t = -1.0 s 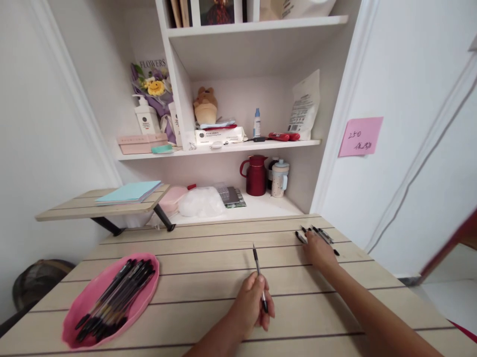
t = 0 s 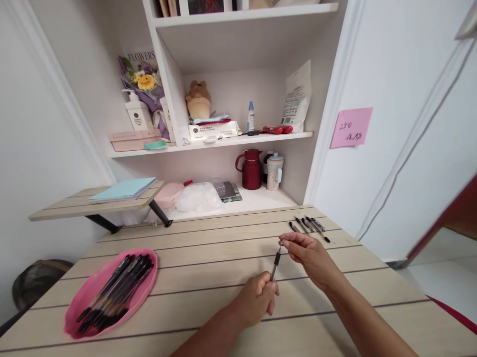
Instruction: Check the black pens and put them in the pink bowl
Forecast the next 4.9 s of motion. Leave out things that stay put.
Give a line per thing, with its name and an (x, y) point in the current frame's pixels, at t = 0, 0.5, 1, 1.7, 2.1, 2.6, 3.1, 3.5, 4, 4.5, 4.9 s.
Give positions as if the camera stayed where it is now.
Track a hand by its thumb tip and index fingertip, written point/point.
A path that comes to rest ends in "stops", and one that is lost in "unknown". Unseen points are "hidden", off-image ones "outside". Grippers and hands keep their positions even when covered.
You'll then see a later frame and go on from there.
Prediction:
right hand: (283, 242)/(281, 239) (282, 250)/(279, 250) (282, 253)/(279, 253) (280, 252)/(287, 258) (281, 253)/(282, 257) (283, 250)/(280, 253) (281, 252)/(279, 254) (282, 252)/(279, 253) (282, 253)/(281, 253) (294, 227)/(293, 230) (292, 236)/(288, 235)

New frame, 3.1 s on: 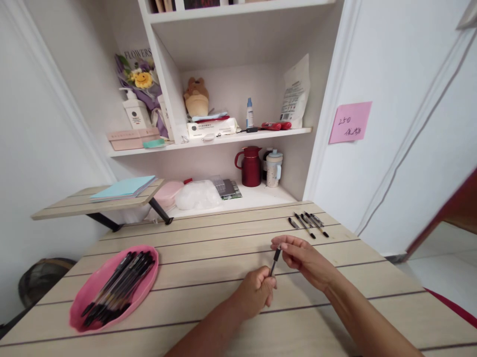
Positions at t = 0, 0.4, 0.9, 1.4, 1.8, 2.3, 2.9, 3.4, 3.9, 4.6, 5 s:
clear and black pen cap: (293, 223) (293, 223) (293, 223) (290, 220) (284, 226) (284, 233) (280, 243) (275, 249) stops
left hand: (274, 282)/(274, 289) (273, 281)/(274, 289) (274, 281)/(274, 290) (272, 275)/(271, 285) (270, 274)/(271, 284) (272, 276)/(272, 286) (273, 280)/(275, 289) (272, 279)/(274, 289) (270, 276)/(271, 286) (266, 269)/(270, 282) (270, 270)/(272, 279)
right hand: (279, 247)/(277, 249) (280, 246)/(277, 248) (279, 247)/(279, 248) (293, 222)/(292, 226) (291, 232)/(287, 231) (283, 230)/(282, 228) (278, 239)/(280, 238) (272, 246)/(271, 245) (270, 247)/(270, 246) (272, 248)/(268, 249) (269, 247)/(267, 250)

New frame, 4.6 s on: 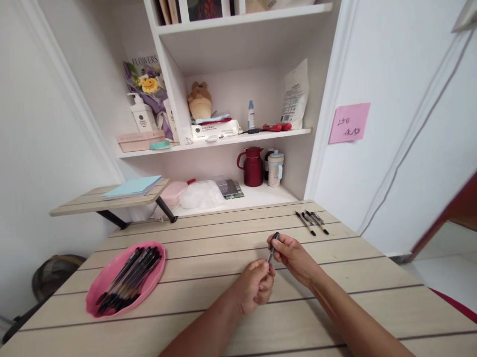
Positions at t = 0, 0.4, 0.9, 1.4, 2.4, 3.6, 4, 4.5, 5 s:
black pen: (270, 260) (269, 258) (220, 243) (115, 270) hidden hidden hidden hidden hidden
black pen: (306, 223) (306, 223) (306, 223) (306, 223) (305, 224) (284, 245) (293, 248) stops
clear and black pen cap: (274, 244) (273, 242) (224, 229) (118, 259) hidden hidden hidden hidden hidden
left hand: (267, 261)/(271, 275) (271, 263)/(273, 272) (220, 254)/(221, 259) (116, 277)/(116, 279) (268, 258)/(268, 260) (288, 247)/(292, 254) (295, 253)/(299, 261) stops
right hand: (273, 242)/(269, 244) (270, 241)/(268, 245) (272, 252)/(271, 254) unknown

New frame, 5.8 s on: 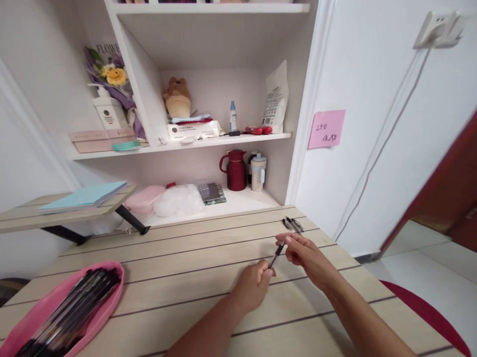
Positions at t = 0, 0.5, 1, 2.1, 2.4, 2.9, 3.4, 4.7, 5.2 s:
black pen: (271, 265) (271, 264) (264, 258) (211, 235) (211, 234) (227, 237) (240, 245) (250, 247) (248, 247)
clear and black pen cap: (286, 224) (286, 224) (286, 224) (222, 274) (221, 273) (250, 227) (259, 216) (251, 233) (250, 232)
left hand: (271, 273)/(276, 280) (272, 273)/(276, 280) (265, 264)/(270, 273) (215, 235)/(220, 241) (213, 235)/(218, 240) (230, 241)/(233, 244) (241, 251)/(245, 256) (249, 250)/(254, 256) (249, 249)/(254, 255)
right hand: (283, 241)/(281, 245) (281, 243)/(281, 245) (296, 225)/(294, 227) (226, 269)/(218, 257) (230, 273)/(220, 272) (247, 235)/(246, 233) (258, 216)/(260, 214) (253, 220)/(250, 223) (254, 220)/(247, 219)

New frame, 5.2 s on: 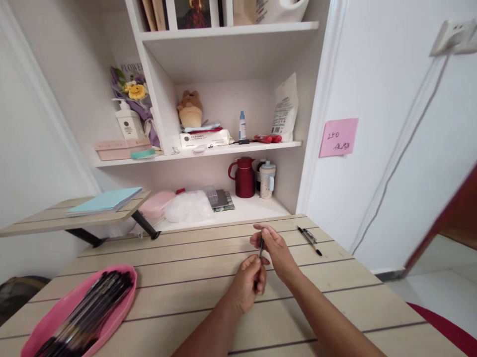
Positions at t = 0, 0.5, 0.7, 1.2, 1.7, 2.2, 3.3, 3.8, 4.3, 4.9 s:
black pen: (260, 257) (255, 255) (236, 254) (90, 291) hidden hidden hidden hidden hidden hidden
black pen: (310, 242) (311, 240) (308, 244) (286, 265) (273, 267) (253, 268) (277, 278) stops
clear and black pen cap: (262, 241) (251, 234) (239, 235) (105, 275) hidden hidden hidden hidden hidden hidden
left hand: (261, 259)/(266, 265) (259, 259)/(260, 259) (236, 260)/(241, 258) (86, 302)/(89, 300) (118, 292)/(122, 290) (261, 265)/(265, 272) (279, 288)/(282, 300) stops
right hand: (266, 229)/(258, 228) (316, 248)/(317, 248) (317, 253)/(314, 252) (305, 278)/(303, 280) unknown

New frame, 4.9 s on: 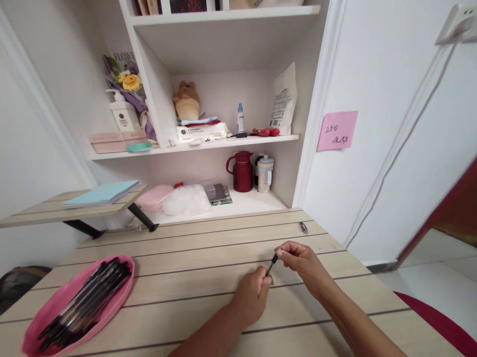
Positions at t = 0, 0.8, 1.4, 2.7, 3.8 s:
clear and black pen cap: (303, 227) (303, 227) (303, 227) (304, 224) (285, 236)
right hand: (277, 252)/(281, 258) (279, 251)/(281, 254) (280, 251)/(281, 255) (299, 226)/(302, 227) (285, 238)/(285, 229)

